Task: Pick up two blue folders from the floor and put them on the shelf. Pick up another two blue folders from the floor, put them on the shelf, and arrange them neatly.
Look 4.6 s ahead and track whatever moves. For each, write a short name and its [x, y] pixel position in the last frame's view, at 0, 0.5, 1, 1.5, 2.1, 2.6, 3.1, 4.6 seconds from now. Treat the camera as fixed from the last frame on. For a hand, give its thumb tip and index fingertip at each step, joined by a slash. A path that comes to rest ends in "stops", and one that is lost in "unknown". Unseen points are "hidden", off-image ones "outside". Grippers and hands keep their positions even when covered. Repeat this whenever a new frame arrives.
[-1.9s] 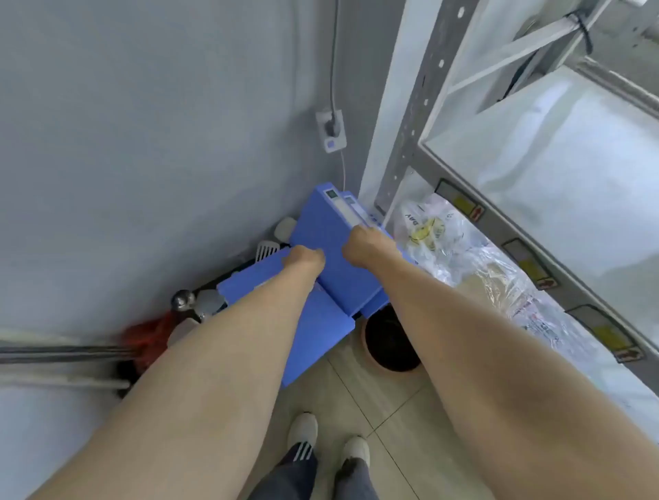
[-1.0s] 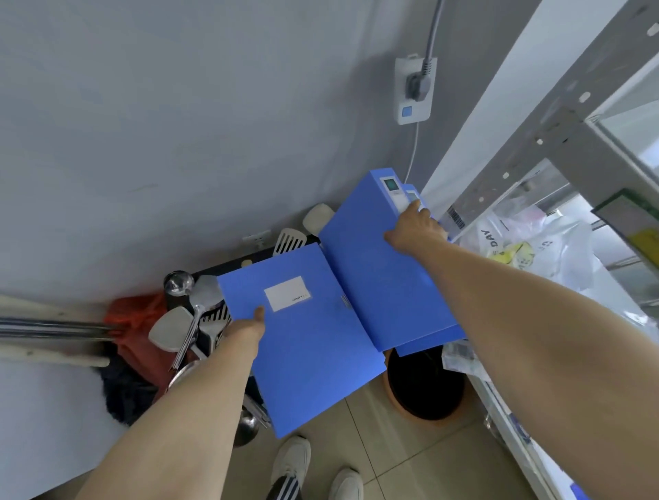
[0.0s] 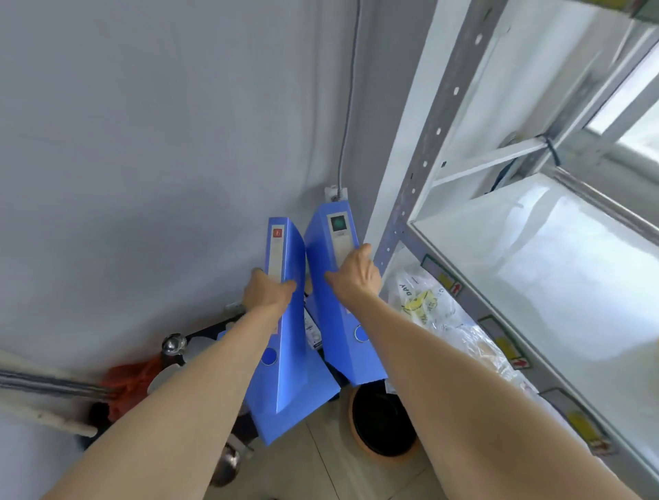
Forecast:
slim blue folder with red logo: [284, 309] [326, 236] [506, 206] [565, 154] [547, 158] [555, 156] stops
thick blue folder with green logo: [342, 294] [399, 234] [591, 236] [619, 192] [599, 187] [597, 187] [593, 193] [593, 193]
thick blue folder with green logo: [299, 392] [299, 392] [299, 392] [299, 392] [299, 392] [299, 392] [299, 392] [284, 351]
thick blue folder with green logo: [371, 321] [371, 321] [371, 321] [371, 321] [371, 321] [371, 321] [371, 321] [340, 312]
left hand: [293, 282]/[273, 280] [357, 203]/[326, 186] [524, 233]/[498, 184] [582, 178]/[549, 145] [557, 176]/[546, 152] [563, 180]/[550, 138] [363, 245]/[366, 244] [270, 353]/[262, 365]
right hand: [332, 275]/[357, 260] [376, 205]/[428, 188] [530, 235]/[636, 228] [567, 180]/[655, 177] [556, 179]/[628, 184] [548, 199]/[631, 202] [399, 261]/[408, 251] [344, 311]/[362, 298]

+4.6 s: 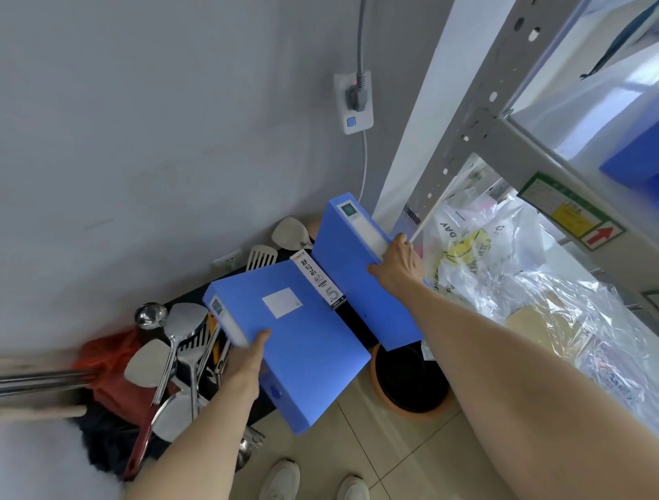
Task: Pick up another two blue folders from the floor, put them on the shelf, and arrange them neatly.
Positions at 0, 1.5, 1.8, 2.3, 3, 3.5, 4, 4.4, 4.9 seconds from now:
thick blue folder with green logo: [290, 335] hidden hidden hidden outside outside outside outside outside
thick blue folder with green logo: [366, 270] hidden hidden hidden outside outside outside outside outside

